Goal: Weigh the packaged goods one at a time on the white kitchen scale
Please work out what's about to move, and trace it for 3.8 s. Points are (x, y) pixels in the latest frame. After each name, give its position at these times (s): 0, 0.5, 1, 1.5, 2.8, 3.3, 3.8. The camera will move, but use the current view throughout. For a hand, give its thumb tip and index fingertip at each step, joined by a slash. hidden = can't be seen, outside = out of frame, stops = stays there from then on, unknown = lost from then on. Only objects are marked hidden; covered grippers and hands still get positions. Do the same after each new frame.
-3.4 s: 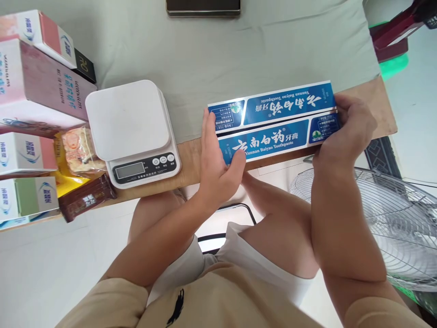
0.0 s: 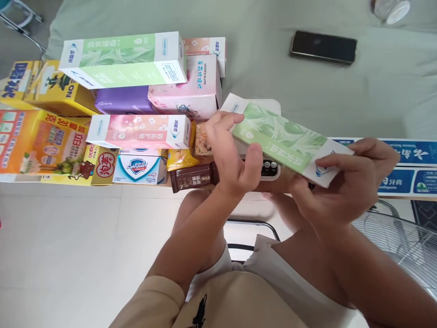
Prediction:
green and white toothpaste box: (283, 140) (260, 123) (257, 123) (305, 145) (374, 116) (368, 125) (368, 125)
left hand: (257, 146)/(244, 121) (258, 144)/(249, 123) (257, 150)/(249, 135) (281, 162)/(263, 126) (336, 117)/(337, 109) (340, 108)/(352, 100) (191, 125)/(189, 132)
right hand: (302, 169)/(313, 165) (268, 163)/(278, 151) (261, 164)/(274, 145) (330, 172)/(355, 165) (375, 139)/(390, 117) (378, 137)/(395, 114) (244, 169)/(238, 155)

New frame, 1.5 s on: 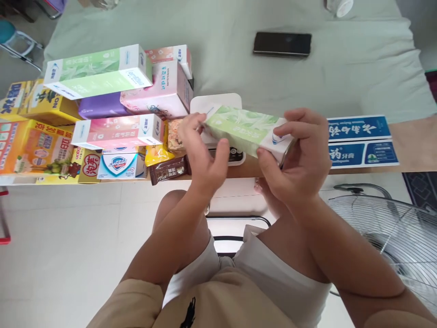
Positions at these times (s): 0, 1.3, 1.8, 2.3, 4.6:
green and white toothpaste box: (247, 129) (320, 100) (316, 109) stops
pink and white toothpaste box: (117, 131) (117, 131) (117, 131) (117, 131) (221, 99)
left hand: (223, 144)/(207, 116) (289, 105)/(292, 97) (284, 96)/(293, 87) (146, 121)/(145, 127) (198, 146)/(178, 118)
right hand: (261, 148)/(271, 138) (322, 120)/(333, 99) (319, 117)/(331, 96) (201, 156)/(191, 144) (258, 54)/(255, 62)

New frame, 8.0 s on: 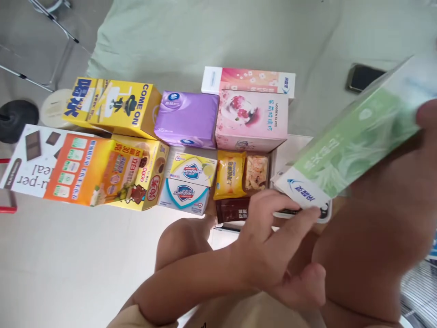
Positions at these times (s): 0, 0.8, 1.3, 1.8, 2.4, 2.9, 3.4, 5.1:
green and white toothpaste box: (358, 135) (315, 168) (357, 172) outside outside outside outside outside
left hand: (324, 273)/(333, 204) (307, 217)/(302, 202) (316, 223)/(345, 211) outside (431, 204)/(415, 157) (401, 195)/(405, 157) outside (326, 317)/(322, 265)
right hand: (386, 116)/(400, 80) (338, 145)/(347, 125) (398, 143)/(401, 122) outside outside outside unknown

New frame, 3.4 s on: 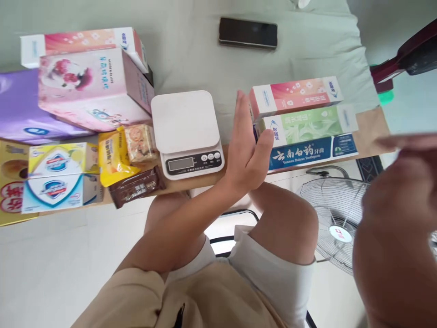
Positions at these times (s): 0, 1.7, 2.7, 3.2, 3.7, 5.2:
pink and white toothpaste box: (82, 42) (82, 42) (82, 42) (72, 39) (390, 131) (311, 158)
left hand: (269, 131)/(249, 86) (201, 257)/(213, 213) outside outside/(10, 15) unknown

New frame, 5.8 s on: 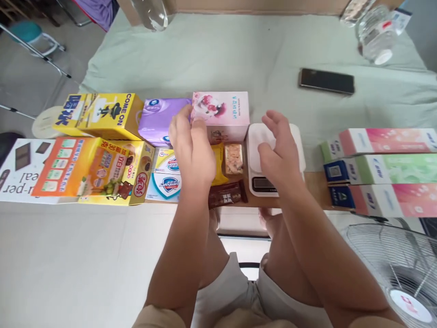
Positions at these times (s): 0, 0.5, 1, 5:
pink floral glass cup box: (221, 114) (221, 109) (282, 97) outside
right hand: (261, 147)/(263, 113) (245, 145)/(240, 105) (288, 155)/(319, 100) outside

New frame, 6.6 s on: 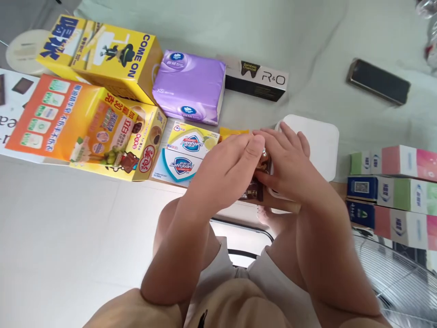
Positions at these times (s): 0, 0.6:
clear-wrapped square snack: (264, 160) (259, 143)
right hand: (259, 170)/(250, 137) (288, 163)/(281, 122)

